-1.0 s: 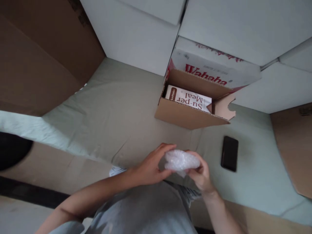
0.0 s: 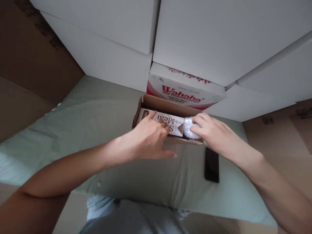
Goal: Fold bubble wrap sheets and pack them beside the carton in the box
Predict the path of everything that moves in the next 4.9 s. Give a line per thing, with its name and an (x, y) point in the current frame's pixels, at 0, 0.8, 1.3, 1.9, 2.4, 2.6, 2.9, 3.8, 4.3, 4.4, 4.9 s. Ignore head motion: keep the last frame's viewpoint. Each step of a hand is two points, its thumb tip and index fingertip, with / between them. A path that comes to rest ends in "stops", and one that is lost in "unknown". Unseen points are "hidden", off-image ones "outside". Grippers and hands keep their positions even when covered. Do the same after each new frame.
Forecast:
bubble wrap sheet: (191, 128) (188, 131) (186, 132) (188, 127) (189, 138) (189, 143) (190, 150) (189, 144) (193, 141) (215, 148) (169, 190)
open brown cardboard box: (169, 122) (169, 122) (169, 122) (169, 122) (167, 134) (166, 139) (165, 144) hidden hidden hidden (169, 125)
white Su-per Meal carton: (161, 123) (161, 123) (161, 123) (161, 123) (159, 134) (158, 138) (158, 142) (164, 123) stops
left hand: (176, 155)/(165, 136) (171, 156)/(162, 140) (172, 154)/(163, 141) (127, 134)/(125, 112) unknown
right hand: (200, 131)/(195, 133) (196, 132)/(193, 134) (191, 132)/(189, 136) (191, 146)/(199, 133) unknown

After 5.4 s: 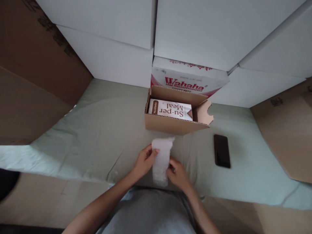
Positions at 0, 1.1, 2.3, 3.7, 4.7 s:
bubble wrap sheet: (161, 160) (164, 163) (163, 157) (164, 151) (164, 161)
left hand: (159, 150)/(160, 152) (157, 156)/(158, 153) (135, 165)/(149, 163) (146, 163)/(149, 156) (145, 162)/(148, 160)
right hand: (167, 169)/(161, 165) (171, 165)/(180, 149) (178, 173)/(175, 164) (176, 172)/(176, 160) (186, 167)/(187, 159)

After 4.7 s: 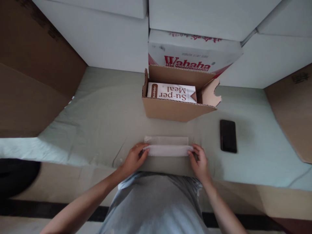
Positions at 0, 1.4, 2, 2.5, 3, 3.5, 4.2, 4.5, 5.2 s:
bubble wrap sheet: (167, 148) (157, 148) (160, 145) (160, 142) (162, 144) (163, 144) (165, 137) (165, 136) (186, 153)
left hand: (148, 150)/(151, 147) (157, 162)/(169, 152) (159, 166)/(161, 159) (158, 148)/(155, 157) (152, 147)/(163, 143) (152, 150)/(167, 139) (163, 134)/(163, 125) (162, 138)/(156, 126) (169, 169)/(178, 146)
right hand: (189, 153)/(191, 145) (178, 162)/(170, 156) (168, 161)/(165, 154) (165, 162)/(161, 151) (169, 159)/(160, 152) (168, 158)/(164, 146) (172, 142)/(167, 133) (172, 142)/(169, 135) (195, 157)/(190, 149)

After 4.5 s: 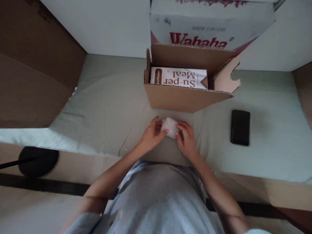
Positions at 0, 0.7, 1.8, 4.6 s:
bubble wrap sheet: (170, 127) (193, 146) (215, 92) (215, 85)
white Su-per Meal carton: (179, 78) (179, 78) (175, 93) (185, 79)
left hand: (166, 130)/(160, 118) (174, 162)/(184, 138) (176, 114)/(187, 103) unknown
right hand: (177, 133)/(174, 126) (203, 149)/(197, 142) (224, 94)/(217, 101) (272, 78)/(271, 65)

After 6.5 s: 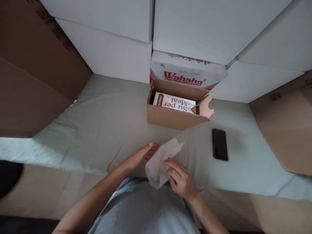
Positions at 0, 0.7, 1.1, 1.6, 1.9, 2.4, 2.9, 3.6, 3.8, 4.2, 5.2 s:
bubble wrap sheet: (162, 162) (162, 153) (164, 157) (166, 158) (164, 157) (163, 157) (163, 157) (161, 152) (162, 151) (164, 148) (166, 149)
left hand: (156, 148)/(161, 147) (151, 161)/(157, 164) (145, 162)/(151, 153) (143, 161)/(149, 145) (145, 163)/(158, 154) (157, 159)/(156, 140) (156, 153)/(157, 138) (151, 178)/(158, 162) (149, 176)/(156, 165) (147, 164)/(155, 160) (147, 153)/(150, 146)
right hand: (173, 174)/(164, 177) (176, 165)/(172, 164) (178, 164)/(175, 163) (157, 167)/(153, 158) (154, 169)/(146, 155) (168, 160)/(172, 146) (176, 153)/(182, 141) (167, 184)/(166, 164) (177, 175)/(173, 167) (180, 174)/(182, 161) (182, 164)/(178, 157)

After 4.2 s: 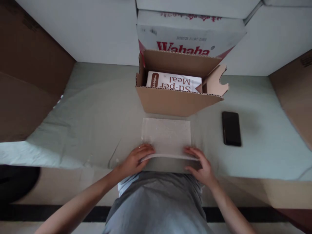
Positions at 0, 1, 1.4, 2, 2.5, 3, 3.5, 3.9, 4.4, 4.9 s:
bubble wrap sheet: (167, 139) (169, 139) (168, 139) (169, 135) (168, 131) (165, 135) (162, 144) (167, 146) (166, 143) (167, 139)
left hand: (149, 158)/(157, 153) (148, 146)/(151, 138) (150, 152)/(158, 143) (148, 142)/(152, 138) (147, 128)/(148, 120) (162, 145)/(166, 135) (159, 151)/(167, 146) (159, 169)/(166, 159) (163, 159)/(162, 158) (162, 142)/(161, 152)
right hand: (187, 165)/(189, 152) (188, 154)/(184, 147) (182, 161)/(180, 149) (190, 146)/(190, 139) (187, 131)/(189, 125) (183, 134)/(182, 132) (187, 159)/(180, 147) (171, 169)/(166, 166) (174, 160)/(174, 149) (171, 159)/(166, 151)

